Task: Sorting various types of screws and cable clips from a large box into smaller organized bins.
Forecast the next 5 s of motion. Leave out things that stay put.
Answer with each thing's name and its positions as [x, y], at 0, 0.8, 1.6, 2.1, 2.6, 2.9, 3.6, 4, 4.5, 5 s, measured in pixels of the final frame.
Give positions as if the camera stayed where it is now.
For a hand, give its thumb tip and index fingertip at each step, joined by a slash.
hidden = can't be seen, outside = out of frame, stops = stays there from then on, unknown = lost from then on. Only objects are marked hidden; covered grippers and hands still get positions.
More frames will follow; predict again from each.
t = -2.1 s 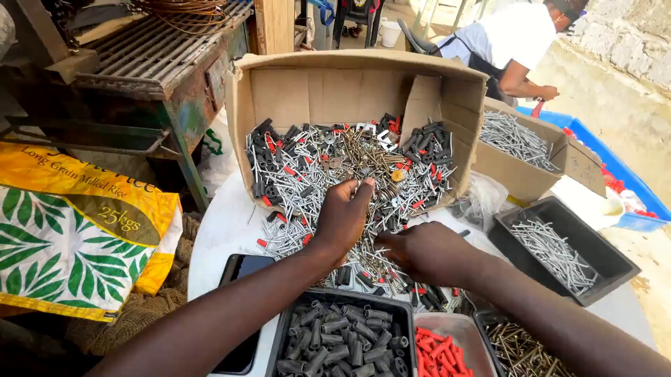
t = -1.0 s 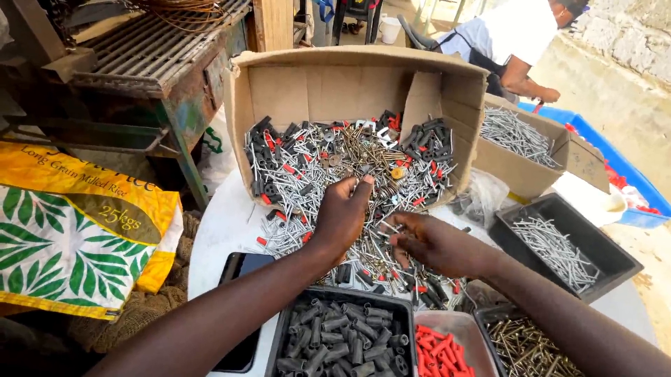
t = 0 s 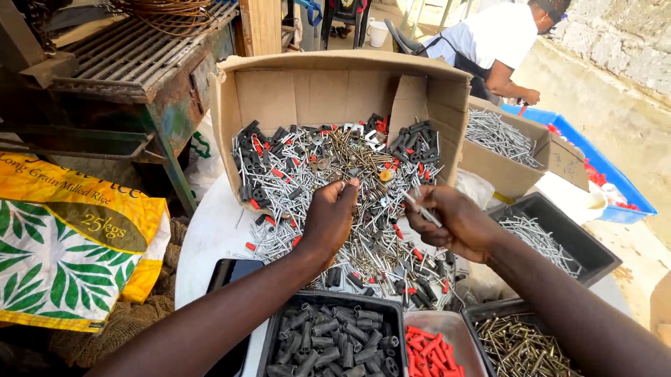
first bunch of silver nails: [423, 210] hidden [418, 205] [413, 205] [409, 205] [407, 205] [534, 203] hidden hidden hidden
left hand: [352, 182]/[355, 206] [353, 182]/[355, 205] [352, 183]/[355, 208] [352, 184]/[354, 209] [353, 183]/[354, 207] [356, 183]/[355, 209] [401, 200]/[381, 227] [555, 187]/[535, 212] [583, 184]/[558, 210] [405, 241]/[406, 244]
right hand: [416, 199]/[409, 206] [399, 248]/[399, 235] [417, 200]/[410, 204] [390, 242]/[393, 230] [390, 242]/[395, 231] [401, 210]/[401, 219] [532, 207]/[533, 228] [544, 230]/[554, 234] [588, 224]/[577, 226] [435, 273]/[428, 261]

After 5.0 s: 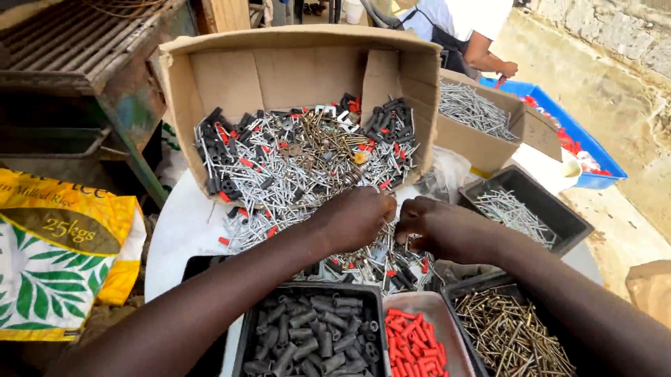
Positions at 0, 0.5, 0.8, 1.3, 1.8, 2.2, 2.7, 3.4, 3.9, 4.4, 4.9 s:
second bunch of silver nails: hidden [416, 198] [411, 207] [402, 221] [417, 206] hidden hidden hidden [417, 194] [409, 192] [418, 198]
third bunch of silver nails: hidden hidden hidden [356, 217] [347, 204] hidden hidden hidden [355, 204] [351, 208] [368, 238]
left hand: [380, 222]/[381, 225] [380, 238]/[382, 235] [379, 239]/[378, 233] [370, 236]/[371, 233] [373, 218]/[372, 212] [350, 172]/[359, 182] [356, 238]/[352, 238] [353, 253]/[354, 249] [365, 206]/[369, 217] [369, 189]/[365, 210] [375, 252]/[372, 253]
right hand: [412, 252]/[405, 241] [421, 211]/[405, 207] [394, 226]/[400, 230] [393, 239]/[397, 239] [407, 193]/[410, 204] [387, 195]/[399, 211] [392, 246]/[380, 240] [397, 249]/[399, 246] [402, 206]/[405, 204] [404, 203]/[396, 199] [395, 198]/[390, 210]

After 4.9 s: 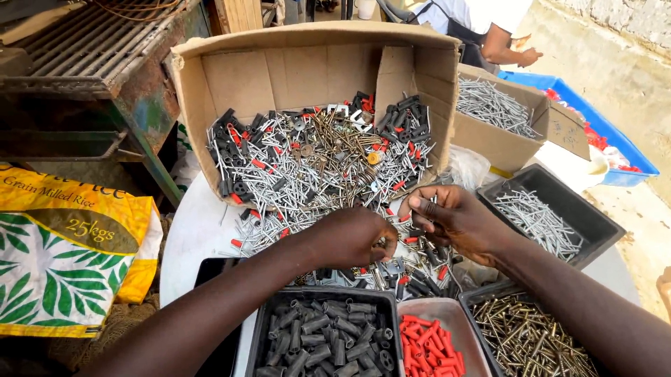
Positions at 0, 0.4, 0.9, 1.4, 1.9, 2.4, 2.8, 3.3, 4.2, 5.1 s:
third bunch of silver nails: [381, 242] [374, 231] [365, 215] [355, 199] [359, 223] [357, 212] [356, 203] hidden hidden [359, 208]
left hand: [388, 256]/[384, 257] [375, 260]/[374, 259] [397, 228]/[394, 232] [364, 172]/[376, 197] [368, 236]/[364, 239] [359, 253]/[357, 248] [364, 209]/[365, 208] [393, 250]/[396, 240] [376, 233]/[374, 232] [370, 192]/[373, 200]
right hand: [409, 200]/[403, 213] [407, 200]/[412, 219] [414, 196]/[414, 213] [392, 257]/[383, 251] [405, 252]/[400, 246] [403, 249]/[394, 240] [421, 224]/[417, 213] [420, 240]/[433, 241] [423, 222]/[427, 226] [401, 249]/[411, 250]

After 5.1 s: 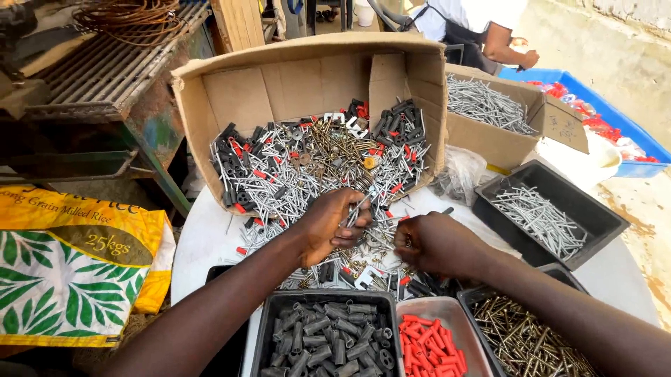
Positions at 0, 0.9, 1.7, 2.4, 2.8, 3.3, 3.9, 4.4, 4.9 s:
second bunch of silver nails: hidden [435, 184] [408, 224] [439, 184] hidden hidden hidden [486, 176] hidden
left hand: [364, 196]/[368, 204] [388, 218]/[391, 215] [388, 171]/[392, 184] [380, 219]/[379, 219] [383, 217]/[384, 220] [395, 184]/[377, 207] [355, 187]/[361, 191] [390, 207]/[393, 215] [535, 192]/[547, 191]
right hand: [399, 251]/[409, 252] [425, 167]/[417, 178] [406, 231]/[409, 227] [416, 192]/[422, 197] [415, 218]/[423, 219] [411, 181]/[419, 195] [411, 201]/[420, 202] [476, 179]/[480, 195] [570, 179]/[560, 180]

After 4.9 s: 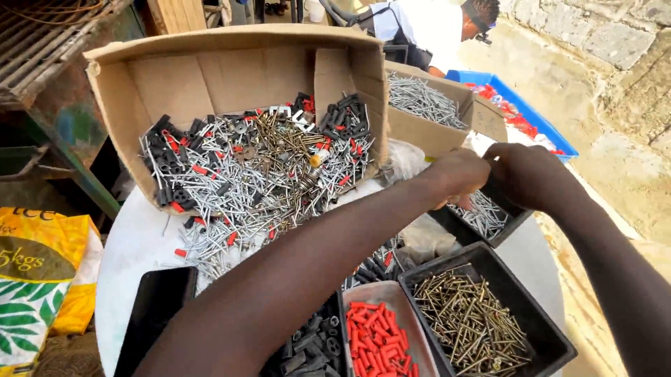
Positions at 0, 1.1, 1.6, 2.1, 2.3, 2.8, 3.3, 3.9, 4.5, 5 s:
fourth bunch of silver nails: hidden hidden hidden [340, 159] [341, 157] [368, 150] hidden hidden hidden hidden
fifth bunch of silver nails: hidden hidden hidden hidden hidden [309, 200] [307, 218] hidden hidden hidden
left hand: [466, 179]/[477, 178] [271, 234]/[291, 226] [288, 225]/[283, 226] [301, 209]/[293, 210] [308, 212]/[302, 211] [314, 207]/[315, 214] [309, 221]/[310, 223] [309, 234]/[309, 233] [296, 204]/[301, 218] [286, 191]/[304, 199]
right hand: [494, 166]/[487, 168] [315, 234]/[328, 226] [327, 220]/[333, 220] [341, 163]/[331, 162] [343, 162]/[332, 164] [360, 164]/[355, 161] [346, 190]/[333, 156] [347, 161]/[343, 151] [338, 175]/[329, 162] [331, 177]/[330, 166]

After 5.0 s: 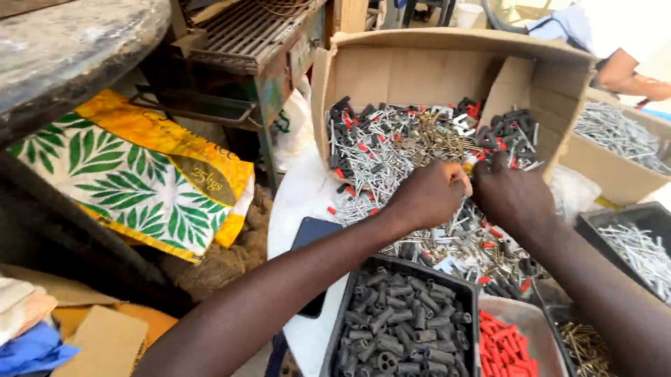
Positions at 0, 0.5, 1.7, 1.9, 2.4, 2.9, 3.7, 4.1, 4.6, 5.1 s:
fourth bunch of silver nails: hidden hidden hidden hidden [528, 165] [543, 147] [541, 150] [540, 151] [520, 162] [549, 155]
fifth bunch of silver nails: hidden hidden hidden hidden [501, 175] [502, 161] [483, 155] [482, 152] [494, 184] [515, 174]
left hand: [456, 184]/[468, 197] [513, 159]/[513, 160] [485, 169]/[490, 173] [483, 161]/[487, 170] [526, 174]/[501, 174] [496, 169]/[494, 172] [490, 156]/[484, 162] [477, 152]/[482, 159] [489, 162]/[503, 172] [520, 164]/[525, 179]
right hand: [487, 185]/[487, 175] [508, 187]/[509, 186] [498, 195]/[504, 175] [511, 186]/[518, 173] [512, 170]/[506, 177] [538, 154]/[525, 161] [495, 196]/[494, 184] [528, 155]/[537, 154] [506, 170]/[505, 180] [537, 169]/[527, 160]

